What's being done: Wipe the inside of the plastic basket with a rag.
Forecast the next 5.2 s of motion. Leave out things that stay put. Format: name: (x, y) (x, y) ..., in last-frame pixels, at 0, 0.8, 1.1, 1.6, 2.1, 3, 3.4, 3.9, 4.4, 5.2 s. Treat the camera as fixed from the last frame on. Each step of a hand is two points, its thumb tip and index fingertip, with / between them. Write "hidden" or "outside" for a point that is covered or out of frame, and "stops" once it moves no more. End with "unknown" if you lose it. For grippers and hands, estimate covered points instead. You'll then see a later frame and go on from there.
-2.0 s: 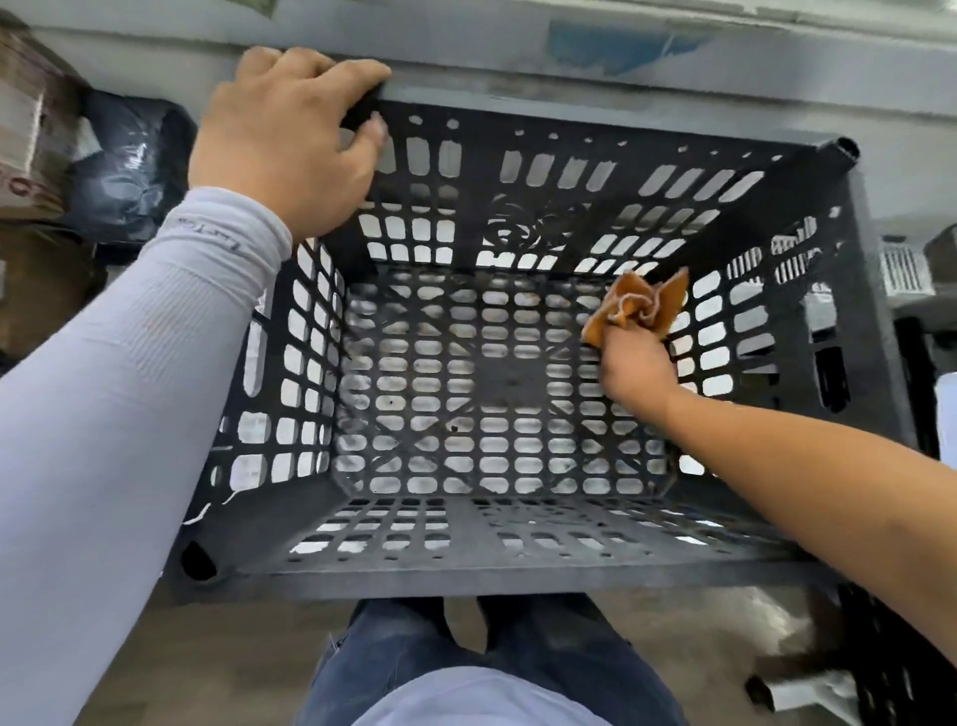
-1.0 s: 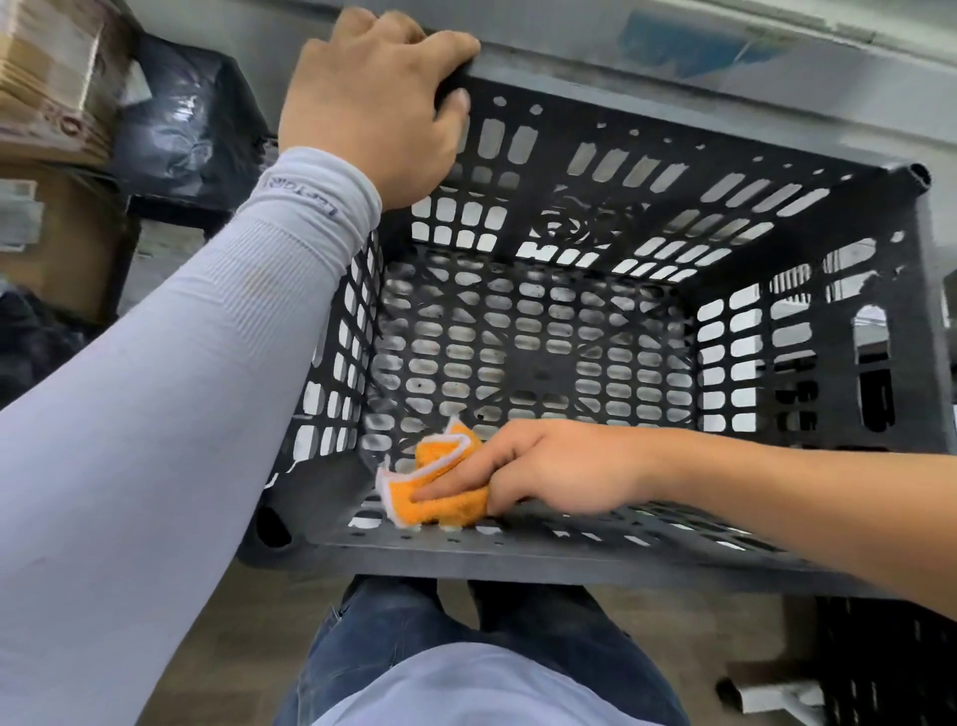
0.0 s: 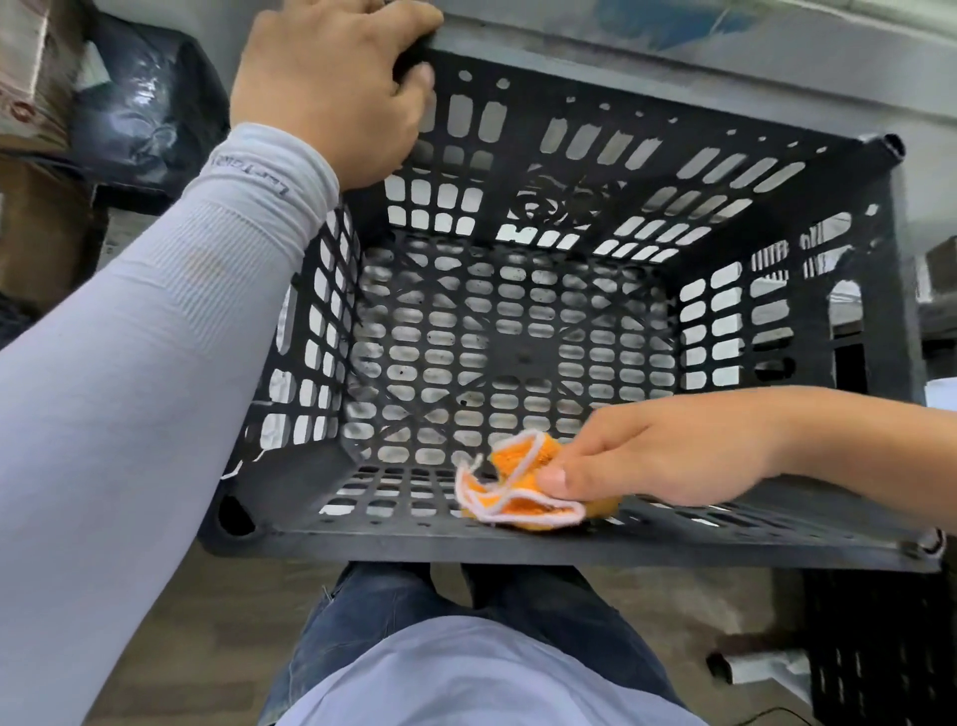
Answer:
orange rag with white trim: (523, 484) (565, 473) (647, 476) (584, 471) (657, 488) (658, 482) (690, 419) (667, 384) (679, 337) (672, 341)
left hand: (433, 54)/outside (445, 67)/outside (507, 79)/outside (669, 164)/(693, 58) (669, 168)/(689, 60) (661, 169)/(697, 58) (663, 170)/(692, 62) (661, 169)/(692, 60) (657, 173)/(688, 64) (661, 175)/(695, 59)
right hand: (527, 478)/(576, 505) (561, 462)/(592, 485) (667, 475)/(673, 485) (576, 480)/(587, 493) (650, 486)/(688, 517) (668, 492)/(667, 496) (709, 450)/(702, 423) (667, 412)/(669, 377) (693, 367)/(691, 333) (693, 367)/(690, 340)

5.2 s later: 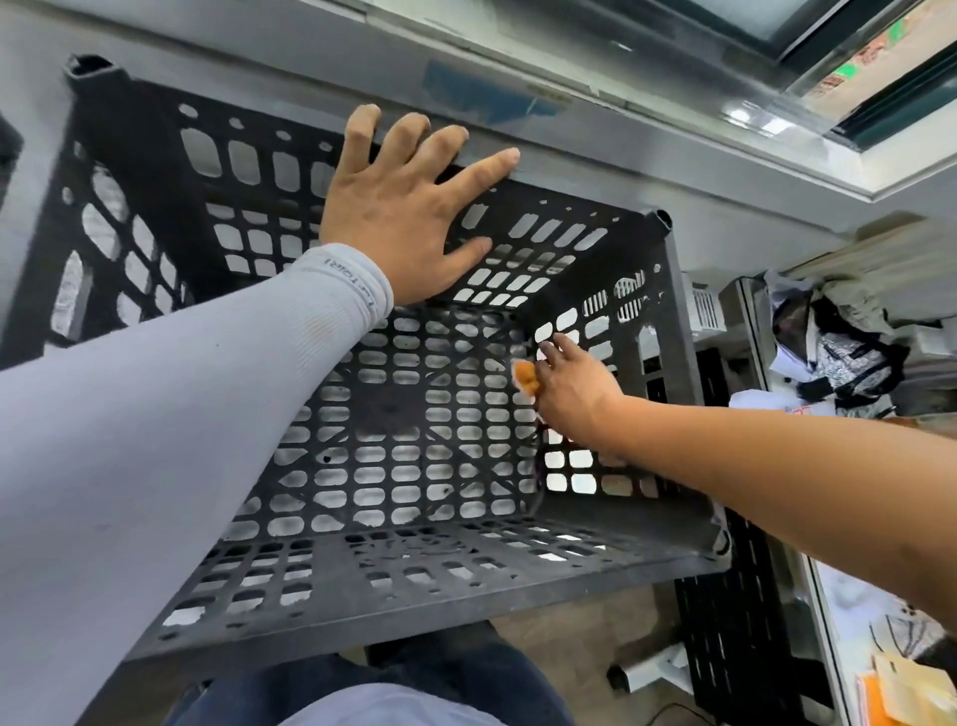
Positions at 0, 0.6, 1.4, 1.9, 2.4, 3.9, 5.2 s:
orange rag with white trim: (528, 379) (535, 417) (550, 343) (544, 428) (565, 462) (633, 206) (429, 123)
left hand: (488, 234)/(503, 138) (487, 236)/(504, 143) (488, 234)/(505, 140) (493, 237)/(511, 138) (497, 241)/(523, 143) (495, 250)/(525, 144) (276, 201)/(253, 32)
right hand: (546, 402)/(544, 377) (552, 437)/(548, 412) (562, 372)/(560, 334) (559, 441)/(555, 410) (588, 473)/(569, 441) (640, 259)/(634, 201) (412, 181)/(423, 88)

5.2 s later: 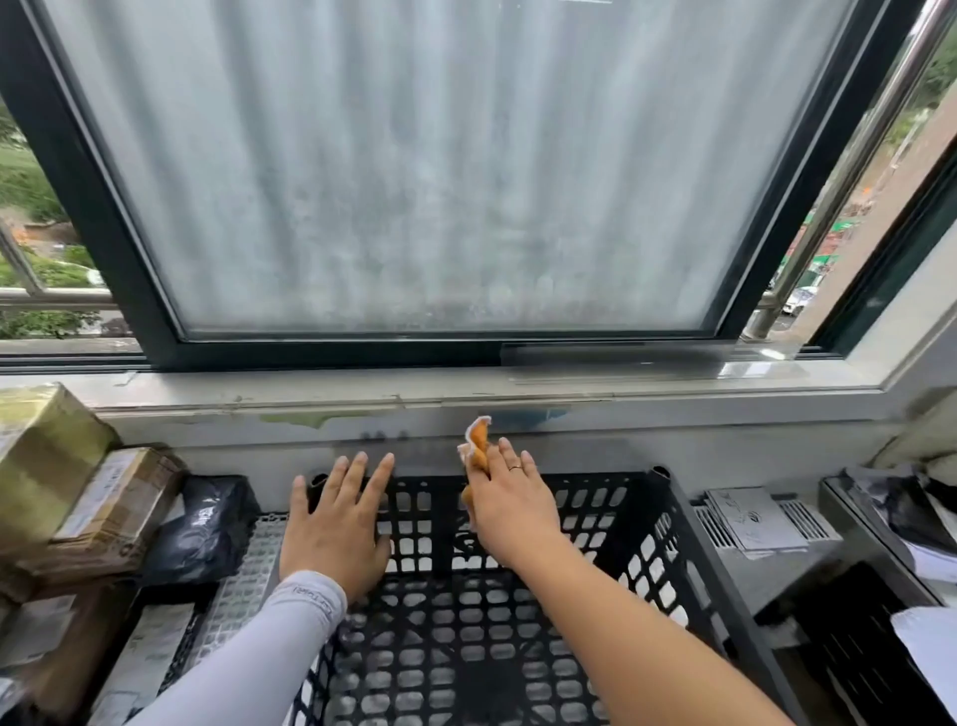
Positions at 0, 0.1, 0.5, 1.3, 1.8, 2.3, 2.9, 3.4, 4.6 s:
orange rag with white trim: (476, 452) (501, 454) (590, 459) (449, 451) (628, 463) (665, 481) (665, 518) (656, 498) (699, 586)
left hand: (396, 518)/(387, 443) (405, 518)/(385, 443) (450, 523)/(428, 447) (446, 524)/(424, 449) (436, 530)/(424, 453) (574, 518)/(575, 442) (609, 544)/(608, 458) stops
right hand: (471, 486)/(470, 436) (498, 483)/(496, 437) (582, 481)/(586, 436) (447, 498)/(443, 437) (627, 497)/(628, 429) (677, 506)/(695, 459) (673, 563)/(712, 486) (667, 525)/(695, 492) (710, 635)/(747, 561)

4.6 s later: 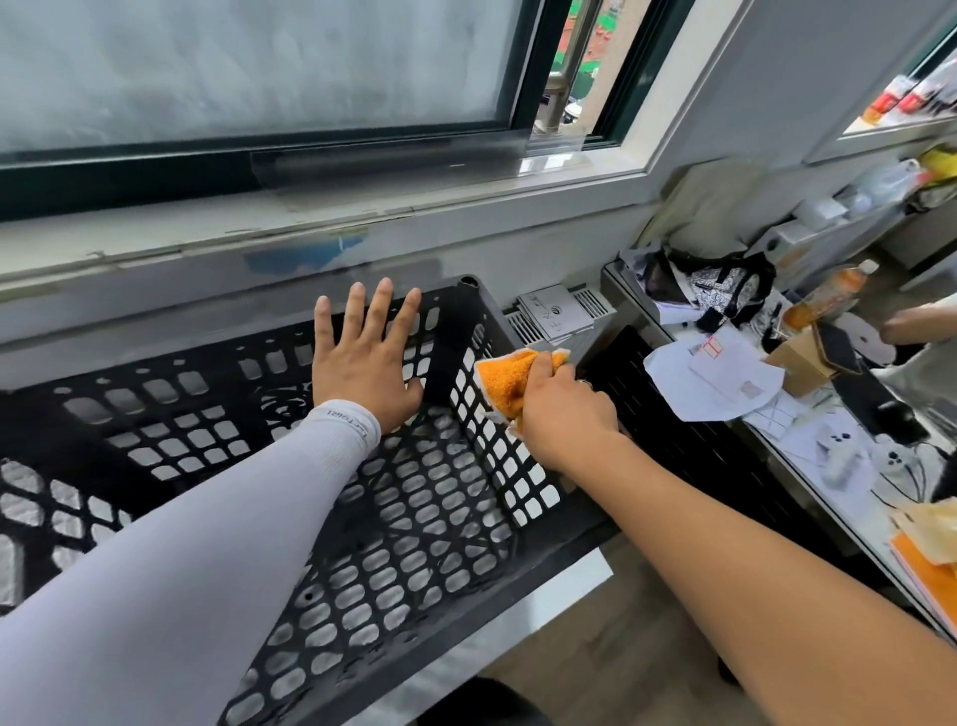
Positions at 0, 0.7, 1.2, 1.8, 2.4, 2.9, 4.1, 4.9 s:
orange rag with white trim: (514, 380) (486, 338) (530, 421) (569, 476) (583, 479) (506, 549) (552, 534) (516, 553)
left hand: (424, 371)/(410, 283) (425, 374)/(415, 284) (420, 374)/(413, 287) (511, 399)/(536, 324) (504, 396)/(535, 323) (504, 399)/(535, 323) (499, 404)/(531, 326) (497, 405)/(529, 326)
right hand: (526, 418)/(551, 347) (492, 386)/(499, 299) (539, 458)/(562, 372) (588, 504)/(597, 438) (598, 518)/(596, 463) (473, 590)/(504, 537) (565, 563)/(562, 505) (524, 588)/(523, 520)

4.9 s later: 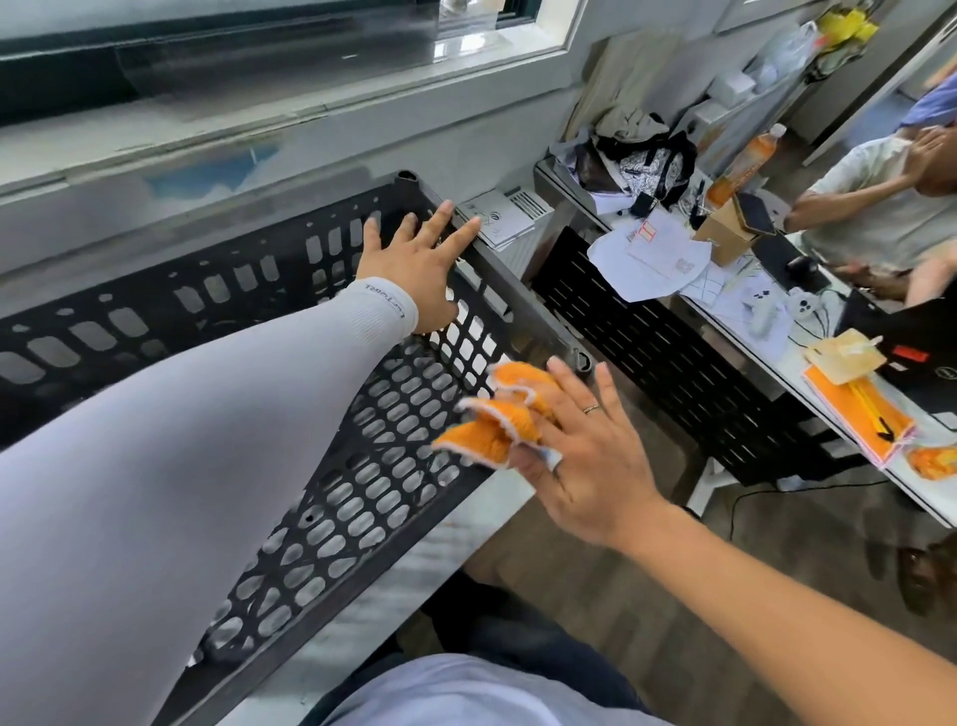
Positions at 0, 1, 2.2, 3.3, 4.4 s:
orange rag with white trim: (501, 416) (520, 411) (483, 462) outside (257, 679)
left hand: (456, 300)/(475, 212) (448, 312)/(476, 225) (444, 311)/(478, 224) (49, 416)/outside (53, 416)/outside
right hand: (514, 439)/(502, 390) (525, 431)/(522, 395) (503, 483)/(485, 428) outside/(153, 723) (324, 644)/(249, 621)

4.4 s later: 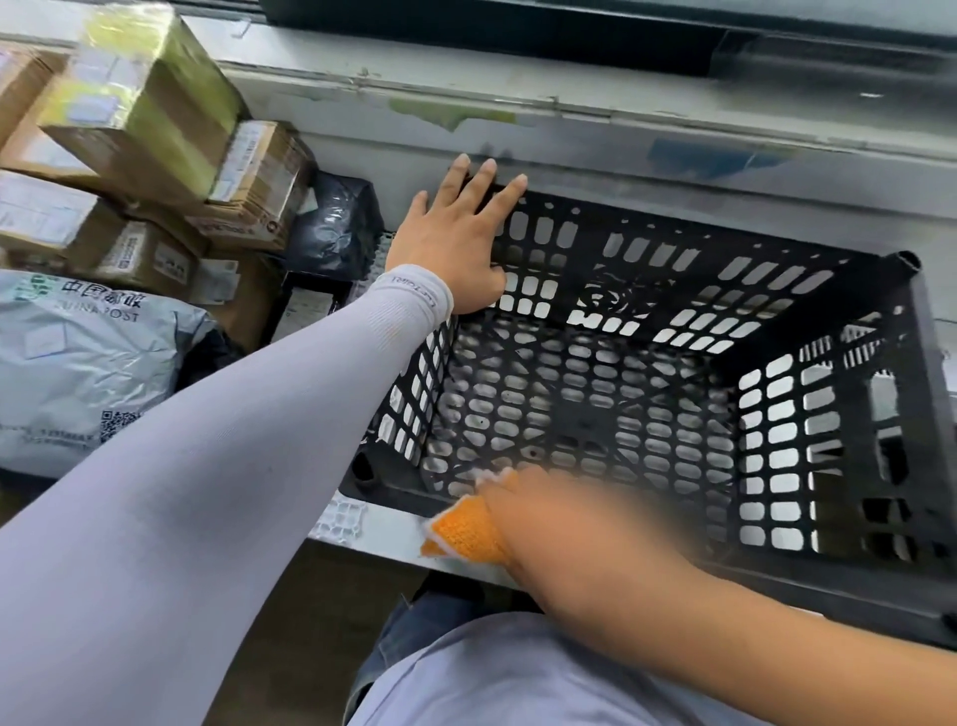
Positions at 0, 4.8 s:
orange rag with white trim: (470, 524) (454, 337)
left hand: (497, 266)/(518, 170) (534, 193)/(540, 165)
right hand: (516, 553)/(492, 486) (503, 252)/(481, 239)

